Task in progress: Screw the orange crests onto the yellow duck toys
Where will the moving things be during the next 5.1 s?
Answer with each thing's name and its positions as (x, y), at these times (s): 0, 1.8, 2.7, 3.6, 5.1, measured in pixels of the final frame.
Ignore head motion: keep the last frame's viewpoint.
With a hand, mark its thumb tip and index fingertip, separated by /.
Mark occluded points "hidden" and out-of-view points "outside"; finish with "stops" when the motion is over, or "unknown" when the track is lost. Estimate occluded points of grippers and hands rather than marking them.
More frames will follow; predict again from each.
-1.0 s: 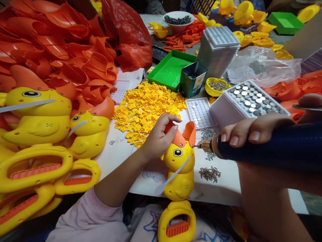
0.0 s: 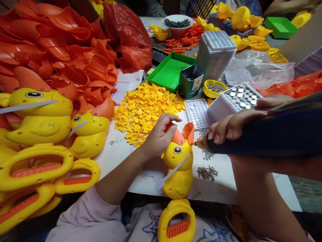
blue electric screwdriver: (267, 136) outside (287, 155) (285, 161) (280, 141)
yellow duck toy with orange beak: (178, 175) (183, 178) (180, 180) stops
left hand: (174, 126)/(181, 122) (166, 120)/(164, 113) (190, 152)/(195, 154) (194, 152)/(191, 152) (185, 132)/(180, 137)

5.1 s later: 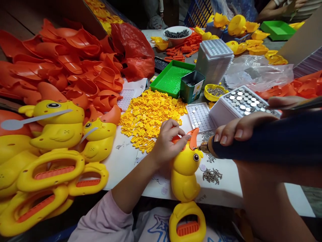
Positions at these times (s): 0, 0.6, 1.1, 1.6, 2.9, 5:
blue electric screwdriver: (269, 141) (267, 123) (275, 111) (271, 107) (250, 129) hidden
left hand: (188, 135)/(184, 140) (190, 138)/(188, 138) (191, 141)/(187, 141) (188, 138)/(187, 140) (199, 157)/(189, 127) (112, 142)/(85, 134)

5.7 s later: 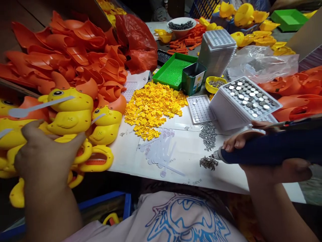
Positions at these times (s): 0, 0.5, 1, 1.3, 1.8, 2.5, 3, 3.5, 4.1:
blue electric screwdriver: (272, 149) (270, 149) (274, 149) (275, 154) (286, 161) (296, 160) hidden hidden (284, 117)
yellow duck toy with orange beak: (123, 132) (165, 141) (185, 145) (188, 148) (185, 143) (186, 141) (180, 150) (185, 148) (190, 158)
right hand: (303, 163)/(254, 123) (297, 168)/(247, 126) outside/(260, 123) outside/(292, 117) outside unknown

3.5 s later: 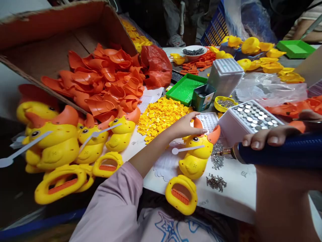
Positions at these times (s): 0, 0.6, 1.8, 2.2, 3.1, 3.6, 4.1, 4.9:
blue electric screwdriver: hidden (291, 148) (263, 155) (264, 151) (265, 136) (264, 136) (263, 150) (263, 155)
yellow duck toy with orange beak: (194, 163) (195, 179) (195, 179) (196, 179) (189, 175) (188, 174) (190, 176) (191, 177)
left hand: (206, 132)/(201, 114) (197, 141)/(193, 140) (198, 142)/(197, 141) (198, 141)/(196, 140) (192, 137)/(191, 131) (192, 136)/(192, 135) (200, 153)/(198, 149) (198, 153)/(196, 156)

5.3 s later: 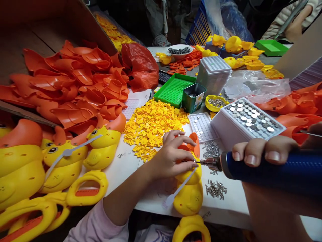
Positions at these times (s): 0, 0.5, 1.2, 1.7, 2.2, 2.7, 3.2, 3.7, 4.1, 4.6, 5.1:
blue electric screwdriver: (272, 168) (276, 167) (276, 168) (273, 166) (273, 164) (279, 161) (275, 159) (262, 139) (284, 120) (293, 122) (290, 122)
left hand: (195, 164)/(193, 165) (193, 161)/(194, 160) (193, 163)/(194, 164) (193, 164)/(193, 166) (194, 163)/(193, 165) (193, 155)/(193, 155) (195, 156)/(194, 156) (198, 159)/(197, 160) (193, 154)/(193, 155) (190, 150)/(191, 149) (186, 147)/(188, 149)
right hand: outside/(312, 140) outside outside outside/(320, 129) outside/(307, 125) outside/(311, 129) outside/(299, 129) outside/(264, 111) unknown

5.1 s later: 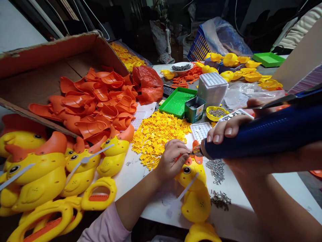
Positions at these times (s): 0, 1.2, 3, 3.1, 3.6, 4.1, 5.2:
blue electric screwdriver: (262, 134) (233, 141) hidden hidden (304, 136) (280, 138) (269, 172)
yellow duck toy with orange beak: (195, 199) (194, 200) (208, 231) (202, 230) (190, 215) (185, 207) (199, 205)
left hand: (188, 155)/(190, 158) (201, 173)/(196, 145) (193, 158)/(186, 156) (187, 152)/(183, 153) (186, 140)/(186, 142) (154, 132)/(154, 136) (200, 170)/(195, 166)
right hand: outside/(253, 102) (267, 158)/(213, 120) unknown

